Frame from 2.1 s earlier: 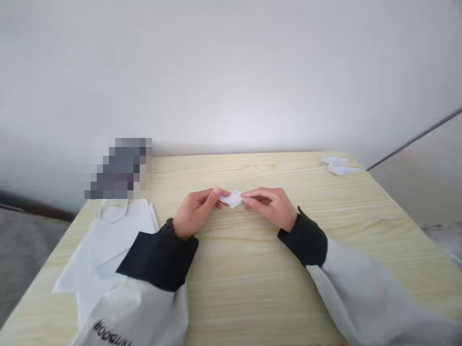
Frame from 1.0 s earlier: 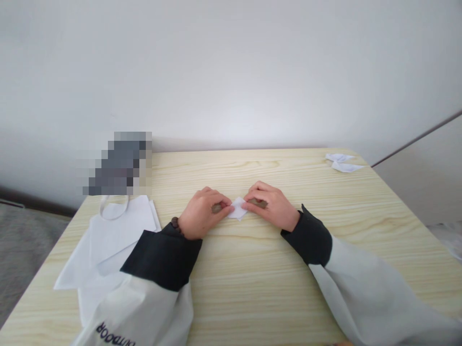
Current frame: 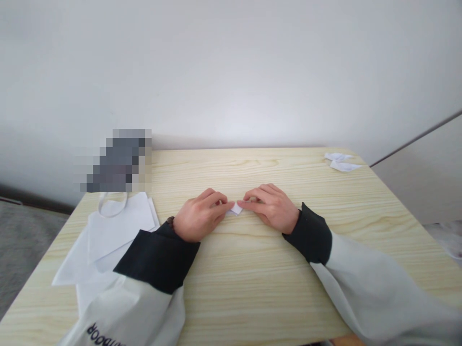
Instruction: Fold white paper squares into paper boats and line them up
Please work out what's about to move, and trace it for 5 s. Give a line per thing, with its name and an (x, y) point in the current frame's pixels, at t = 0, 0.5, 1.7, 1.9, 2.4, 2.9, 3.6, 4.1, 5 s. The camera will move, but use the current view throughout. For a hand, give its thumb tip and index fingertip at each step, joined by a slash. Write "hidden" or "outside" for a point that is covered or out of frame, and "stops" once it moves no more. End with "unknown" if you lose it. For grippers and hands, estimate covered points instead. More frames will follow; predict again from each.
folded white paper boat: (236, 208) (237, 207) (238, 203) (237, 203) (235, 203) (237, 205) (238, 203) (237, 205) (236, 189)
left hand: (225, 208)/(235, 205) (235, 206)/(229, 208) (234, 203)/(233, 202) (233, 200)/(233, 201) (231, 197)/(229, 200) (236, 205)/(236, 205) (239, 204)/(237, 202) (236, 204)/(238, 214) (234, 187)/(232, 191)
right hand: (250, 205)/(238, 206) (246, 208)/(240, 205) (249, 200)/(243, 202) (247, 200)/(242, 203) (246, 201)/(240, 200) (243, 204)/(240, 204) (247, 198)/(247, 204) (245, 203)/(245, 208) (247, 193)/(246, 197)

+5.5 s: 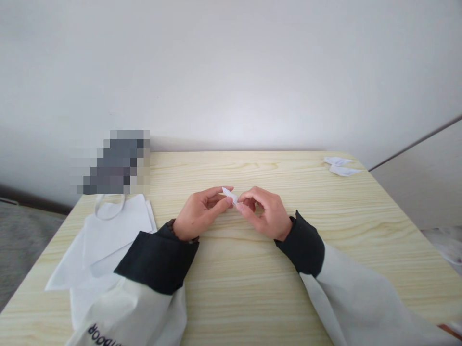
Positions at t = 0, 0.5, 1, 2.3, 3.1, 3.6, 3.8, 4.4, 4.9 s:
left hand: (235, 200)/(235, 190) (234, 205)/(237, 192) (234, 202)/(235, 187) (230, 204)/(232, 186) (228, 198)/(228, 195) (229, 199)/(230, 189) (226, 198)/(230, 189) (236, 197)/(236, 202) (238, 202)/(234, 203)
right hand: (240, 208)/(239, 205) (239, 208)/(234, 198) (241, 204)/(235, 196) (238, 204)/(242, 211) (240, 201)/(245, 209) (243, 200)/(241, 193) (244, 200)/(237, 195) (248, 200)/(237, 195) (246, 200)/(240, 191)

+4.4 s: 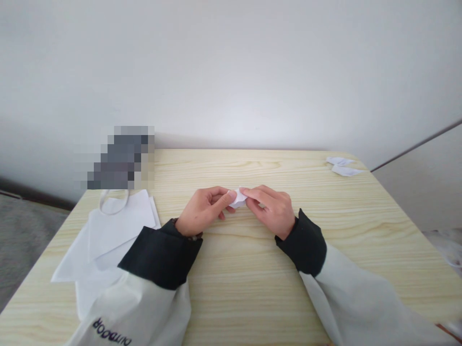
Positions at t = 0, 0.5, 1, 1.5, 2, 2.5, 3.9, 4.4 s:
left hand: (239, 195)/(238, 200) (240, 200)/(235, 200) (238, 196)/(237, 202) (238, 199)/(235, 198) (238, 199)/(236, 200) (239, 202)/(237, 202) (239, 202)/(238, 202) (243, 212)/(239, 208)
right hand: (250, 198)/(239, 193) (248, 198)/(242, 189) (243, 198)/(243, 195) (239, 203)/(240, 200) (242, 201)/(241, 201) (243, 202)/(242, 204) (245, 199)/(243, 205) (246, 198)/(246, 204)

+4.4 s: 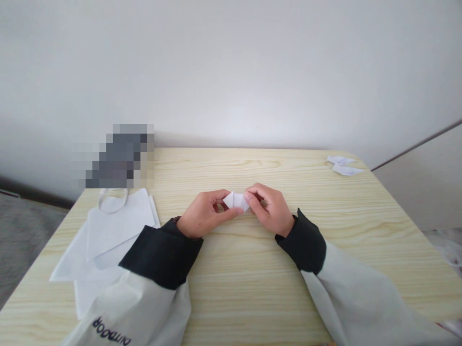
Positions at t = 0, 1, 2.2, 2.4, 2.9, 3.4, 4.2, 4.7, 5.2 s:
folded white paper boat: (237, 201) (238, 208) (235, 191) (237, 192) (235, 195) (236, 192) (234, 196) stops
left hand: (244, 211)/(239, 207) (239, 202)/(238, 204) (235, 203)/(229, 193) (232, 199)/(227, 199) (233, 202)/(225, 202) (232, 195)/(227, 192) (227, 198)/(234, 197) (224, 199)/(231, 198) (224, 199)/(229, 199)
right hand: (247, 197)/(246, 203) (244, 202)/(244, 205) (255, 189)/(251, 188) (248, 199)/(245, 189) (247, 199)/(249, 199) (246, 193)/(253, 192) (246, 196)/(235, 199) (247, 203)/(232, 205) (260, 201)/(243, 206)

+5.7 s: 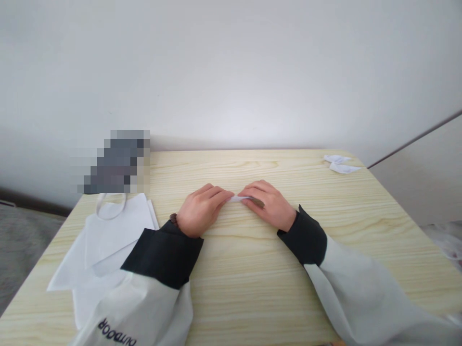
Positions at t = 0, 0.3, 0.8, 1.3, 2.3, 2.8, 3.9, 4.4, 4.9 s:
left hand: (229, 201)/(235, 198) (235, 204)/(235, 203) (229, 200)/(230, 202) (221, 199)/(224, 198) (236, 209)/(239, 205) (222, 202)/(230, 199) (226, 204)/(233, 205) (232, 205)/(232, 205) (229, 206)/(233, 204)
right hand: (243, 201)/(238, 198) (242, 204)/(239, 204) (244, 201)/(240, 202) (258, 189)/(256, 194) (241, 209)/(240, 209) (250, 198)/(247, 200) (255, 203)/(247, 204) (250, 201)/(249, 203) (251, 201)/(248, 202)

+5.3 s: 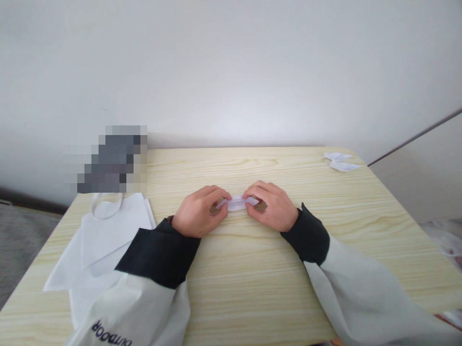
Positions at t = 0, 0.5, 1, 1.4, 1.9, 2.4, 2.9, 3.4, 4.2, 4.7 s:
folded white paper boat: (237, 204) (237, 204) (236, 206) (236, 202) (233, 201) (236, 191) (236, 196) (236, 199) (235, 194) (237, 193)
left hand: (225, 204)/(232, 201) (230, 209)/(231, 203) (230, 208)/(231, 206) (228, 205)/(228, 202) (229, 203)/(230, 196) (222, 196)/(221, 190) (222, 194)/(221, 195) (222, 195)/(222, 198) (222, 194)/(220, 196) (219, 192)/(218, 194)
right hand: (248, 204)/(244, 201) (243, 205)/(242, 203) (242, 208)/(239, 206) (245, 206)/(240, 199) (248, 200)/(247, 200) (254, 187)/(254, 189) (251, 192)/(252, 190) (249, 196)/(251, 199) (249, 200)/(246, 201) (250, 199)/(248, 189)

